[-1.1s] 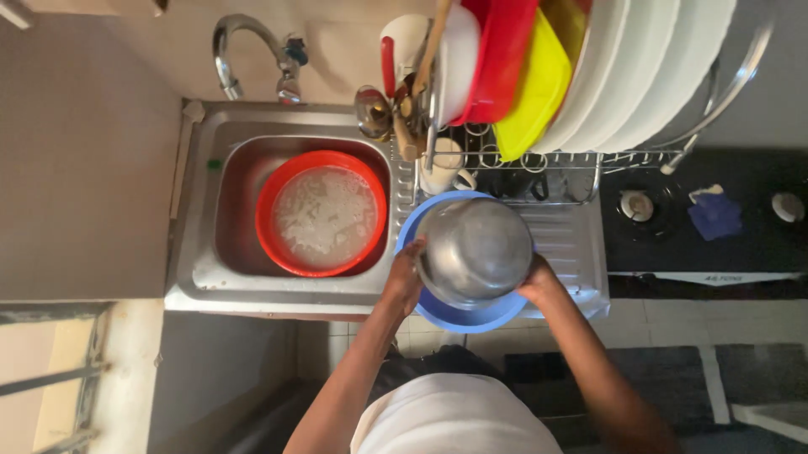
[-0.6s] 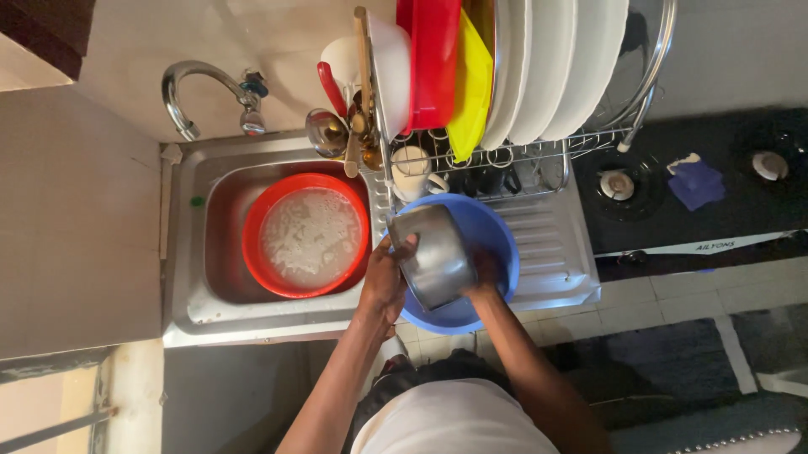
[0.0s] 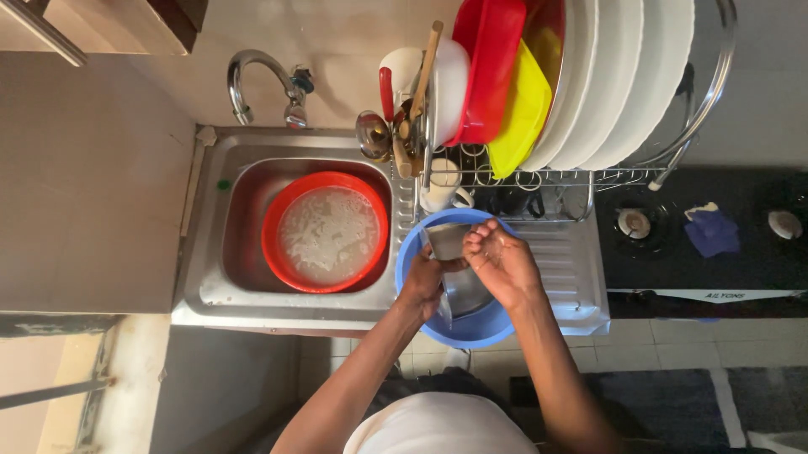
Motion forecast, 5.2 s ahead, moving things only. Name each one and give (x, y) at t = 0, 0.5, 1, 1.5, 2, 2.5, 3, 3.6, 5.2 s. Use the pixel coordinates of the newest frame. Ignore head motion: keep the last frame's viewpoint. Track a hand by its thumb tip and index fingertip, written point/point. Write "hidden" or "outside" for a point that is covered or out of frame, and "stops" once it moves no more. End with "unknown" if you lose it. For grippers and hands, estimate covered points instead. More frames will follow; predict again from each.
stainless steel pot: (460, 267) (459, 262) (445, 274) (453, 269) (455, 265) (467, 257) (464, 257) (467, 245) (509, 256)
left hand: (465, 257)/(455, 238) (450, 249)/(450, 240) (430, 251)/(435, 255) (460, 245)/(468, 251) (441, 241)/(444, 244) (427, 269)/(420, 232) (449, 227)/(450, 204) (426, 230)/(420, 222) unknown
right hand: (492, 226)/(494, 224) (513, 235)/(507, 228) (495, 257)/(494, 252) (464, 245)/(452, 240) (454, 283)/(494, 243) (494, 276)/(497, 272) (441, 239)/(443, 239) (449, 294)/(441, 276) (531, 259)/(529, 250)

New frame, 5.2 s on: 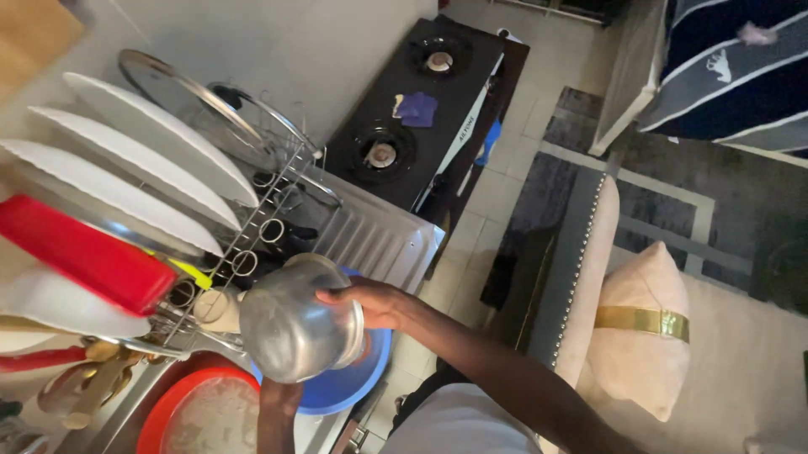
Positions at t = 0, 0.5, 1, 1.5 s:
stainless steel pot: (300, 320) (319, 333) (326, 339) (299, 370)
right hand: (313, 303)/(310, 296) (356, 320)/(331, 311) (364, 318)/(355, 321) (328, 372)/(308, 350)

